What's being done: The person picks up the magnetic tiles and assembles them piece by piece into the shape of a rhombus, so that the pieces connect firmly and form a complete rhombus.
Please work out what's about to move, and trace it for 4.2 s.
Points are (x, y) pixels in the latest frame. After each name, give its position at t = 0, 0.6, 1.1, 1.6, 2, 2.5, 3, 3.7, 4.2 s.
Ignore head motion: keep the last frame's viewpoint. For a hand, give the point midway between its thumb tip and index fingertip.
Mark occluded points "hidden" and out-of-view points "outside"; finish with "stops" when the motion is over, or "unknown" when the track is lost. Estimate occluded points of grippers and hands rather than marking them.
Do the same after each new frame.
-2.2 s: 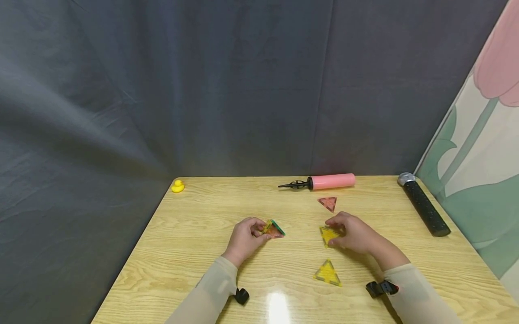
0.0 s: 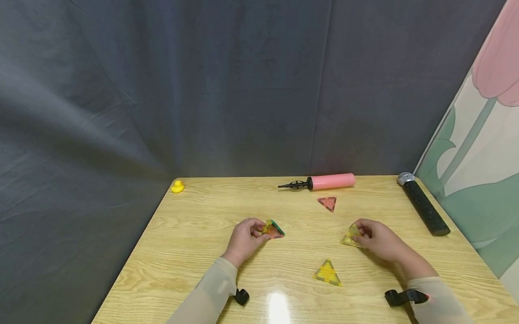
left hand: (274, 232) (274, 232) (274, 232) (274, 231) (274, 231) (276, 230) (281, 228) (313, 255) (333, 274)

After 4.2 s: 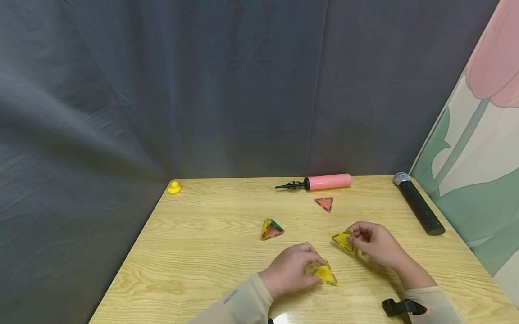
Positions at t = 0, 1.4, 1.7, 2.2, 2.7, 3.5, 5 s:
yellow triangular magnetic tile: (344, 240) (342, 241) (341, 239) (340, 237) (339, 237) (337, 237) (333, 239)
yellow triangular magnetic tile: (326, 274) (321, 263) (319, 259) (320, 253) (322, 249) stops
left hand: (330, 274) (326, 268) (324, 262) (325, 256) (327, 253) stops
right hand: (354, 237) (350, 236) (350, 233) (350, 231) (349, 232) (348, 234) (344, 241)

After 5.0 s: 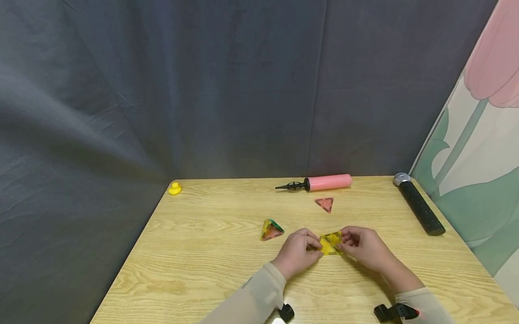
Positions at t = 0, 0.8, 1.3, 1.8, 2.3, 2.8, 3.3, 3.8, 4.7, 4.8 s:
right hand: (344, 241) (342, 248) (344, 247) (343, 248) (343, 249) (344, 248) (346, 243) (347, 240) (349, 222) (349, 221)

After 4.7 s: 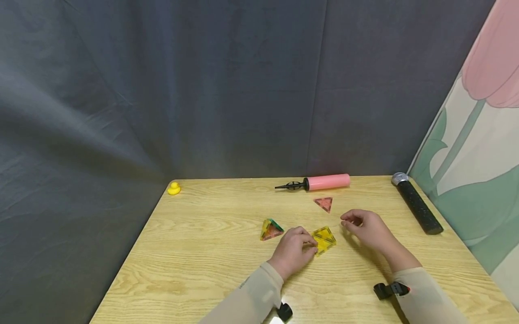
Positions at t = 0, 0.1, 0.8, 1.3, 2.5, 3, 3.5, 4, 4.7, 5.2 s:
right hand: (349, 222) (348, 220) (342, 209) (338, 207) (332, 210) (333, 209) (333, 206) (330, 207) (331, 209) (333, 210)

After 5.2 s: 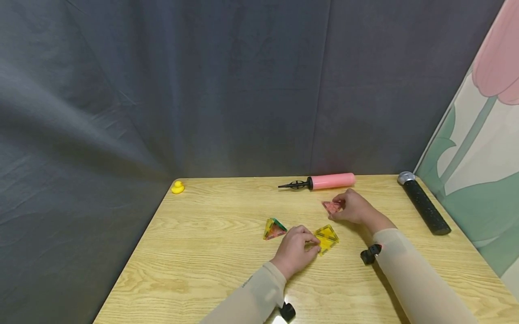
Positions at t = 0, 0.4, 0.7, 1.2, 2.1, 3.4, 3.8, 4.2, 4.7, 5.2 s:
red triangular magnetic tile: (332, 207) (333, 209) (336, 209) (341, 215) (348, 206) (345, 214) (344, 213) (343, 213) (342, 217) (339, 223)
right hand: (337, 210) (338, 213) (341, 215) (343, 217) (353, 208) (353, 212) (353, 212) (355, 211) (354, 215) (350, 219)

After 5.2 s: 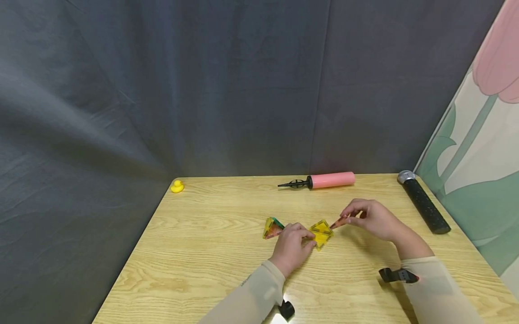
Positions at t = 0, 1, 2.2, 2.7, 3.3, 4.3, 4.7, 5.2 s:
red triangular magnetic tile: (339, 222) (333, 230) (329, 237) (328, 237) stops
right hand: (350, 219) (340, 227) (335, 235) (334, 233) (334, 232) (334, 231) (333, 233) (332, 236)

